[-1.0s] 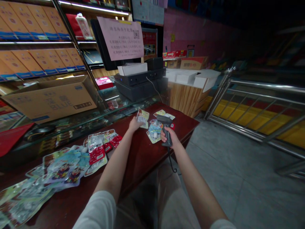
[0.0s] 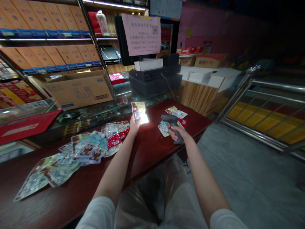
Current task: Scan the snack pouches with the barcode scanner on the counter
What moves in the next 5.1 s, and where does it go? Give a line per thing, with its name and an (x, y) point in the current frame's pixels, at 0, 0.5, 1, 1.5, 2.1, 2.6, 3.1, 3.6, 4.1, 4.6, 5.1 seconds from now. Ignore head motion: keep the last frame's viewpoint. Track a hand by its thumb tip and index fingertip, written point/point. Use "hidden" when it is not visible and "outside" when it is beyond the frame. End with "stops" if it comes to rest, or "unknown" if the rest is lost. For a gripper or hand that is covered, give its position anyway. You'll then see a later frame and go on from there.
gray barcode scanner: (173, 126) (173, 125) (174, 125) (182, 122) (182, 122) (180, 122) (174, 125) stops
yellow snack pouch: (140, 113) (140, 119) (131, 122) (126, 126) stops
light blue spouted pouch: (163, 127) (163, 127) (163, 127) (163, 127) (168, 122) (151, 115) (147, 113) (141, 116) (144, 116) (145, 117) (131, 119)
left hand: (141, 117)/(138, 113) (139, 122)/(135, 116) (143, 125)/(138, 123) (150, 123)/(147, 122) (160, 127)/(165, 120) (144, 112)/(146, 118) (143, 112)/(144, 114) (141, 114)/(147, 112) (143, 113)/(152, 112) (144, 114)/(151, 114) (133, 115)/(128, 115)
right hand: (170, 128)/(171, 129) (171, 127)/(171, 128) (172, 125)/(173, 128) (180, 121)/(177, 121) (181, 121)/(178, 120) (179, 121)/(177, 123) (173, 124)/(170, 126) (173, 124)/(170, 126) (173, 126)/(172, 128) stops

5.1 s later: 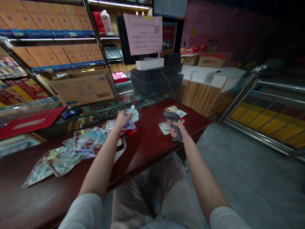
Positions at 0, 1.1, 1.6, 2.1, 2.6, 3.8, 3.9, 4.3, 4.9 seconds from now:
gray barcode scanner: (174, 123) (179, 121) (184, 119) (189, 117) (189, 116) (163, 127) (162, 127) (163, 127) (165, 127)
light blue spouted pouch: (131, 117) (112, 129) stops
yellow snack pouch: (176, 111) (176, 111) (176, 110) (174, 109) (171, 109) (136, 115) (136, 116) (136, 116) (128, 124)
left hand: (132, 113)/(128, 112) (148, 122)/(143, 116) (169, 112)/(166, 108) unknown

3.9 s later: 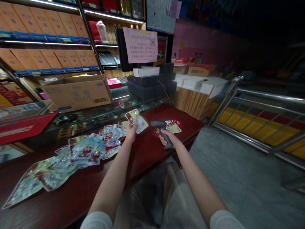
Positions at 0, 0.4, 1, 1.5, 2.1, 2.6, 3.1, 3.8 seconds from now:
gray barcode scanner: (162, 131) (163, 131) (164, 131) (177, 127) (184, 125) (184, 126) (176, 123) (170, 126)
yellow snack pouch: (136, 121) (136, 121) (128, 129) (125, 131) (122, 133) stops
yellow snack pouch: (173, 127) (173, 127) (173, 127) (173, 127) (168, 130) (166, 127) (141, 112) (141, 113)
left hand: (137, 122)/(135, 119) (137, 123)/(135, 119) (136, 128)/(135, 119) (129, 130)/(126, 127) (161, 130)/(157, 123) (161, 133)/(159, 128) (144, 119)/(141, 116) (143, 118)/(141, 116)
right hand: (161, 130)/(158, 133) (161, 131)/(158, 133) (162, 131)/(160, 133) (175, 126)/(174, 128) (182, 123)/(181, 126) (183, 123)/(181, 126) (174, 123)/(174, 126) (168, 126)/(167, 128)

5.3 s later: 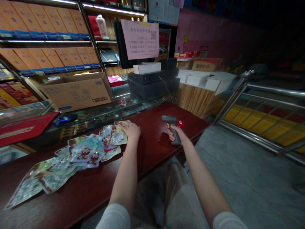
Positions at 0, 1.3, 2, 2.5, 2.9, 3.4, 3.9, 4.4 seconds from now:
gray barcode scanner: (172, 127) (190, 123) (188, 124) (162, 130) stops
yellow snack pouch: (124, 126) (132, 134) stops
small red snack pouch: (180, 123) (177, 123) (159, 118) (137, 122) (135, 122) (133, 126) (130, 129) hidden
left hand: (138, 128)/(134, 125) (175, 127)/(170, 119) (157, 122)/(155, 114) (133, 116)/(133, 117) (130, 116)/(131, 118) (130, 120)/(130, 119) (125, 124)/(123, 120) (135, 130)/(134, 127)
right hand: (170, 126)/(168, 127) (189, 121)/(185, 122) (187, 123)/(184, 123) (160, 130)/(156, 130) stops

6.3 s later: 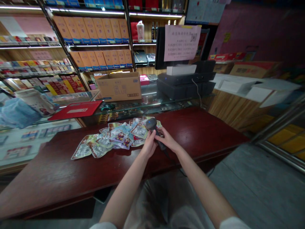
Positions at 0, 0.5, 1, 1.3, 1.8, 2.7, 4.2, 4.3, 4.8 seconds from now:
gray barcode scanner: (154, 130) (144, 129) (140, 131) (140, 132) (152, 129) (156, 134) (143, 128) (143, 128) (146, 129)
yellow snack pouch: (158, 127) (158, 127) (158, 127) (158, 127) (158, 127) (158, 127) (159, 128) (163, 129) (179, 117)
small red snack pouch: (151, 127) (151, 127) (152, 124) (156, 121) (178, 118) (176, 119) (198, 124) stops
left hand: (156, 129)/(156, 129) (142, 126)/(147, 130) (139, 126)/(143, 130) (139, 127)/(143, 131) (153, 124)/(155, 130) (156, 129)/(159, 135) (144, 122)/(146, 130) (144, 122)/(145, 129) (147, 124)/(149, 130)
right hand: (153, 137)/(155, 131) (152, 127)/(154, 122) (150, 130)/(153, 123) (155, 126)/(158, 122) (178, 115)/(178, 113) (177, 116)/(177, 114) (162, 130)/(164, 127) (166, 130)/(167, 127) (178, 118)/(181, 115)

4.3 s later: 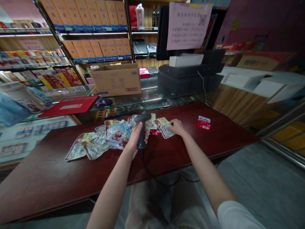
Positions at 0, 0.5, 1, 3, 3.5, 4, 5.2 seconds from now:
gray barcode scanner: (142, 127) (145, 128) (150, 131) (132, 124) (135, 125) (138, 126) (153, 133)
yellow snack pouch: (152, 120) (152, 120) (152, 120) (152, 120) (146, 120) (173, 109) (183, 114)
yellow snack pouch: (164, 127) (183, 114) (180, 115) (194, 118) stops
left hand: (143, 121)/(145, 128) (146, 123)/(149, 129) (151, 126)/(153, 137) (130, 116)/(138, 122) unknown
right hand: (167, 128)/(168, 125) (180, 115)/(184, 112) (179, 116)/(182, 113) (155, 120)/(156, 118) (151, 120)/(154, 118) (178, 106)/(179, 105) (185, 111)/(186, 109)

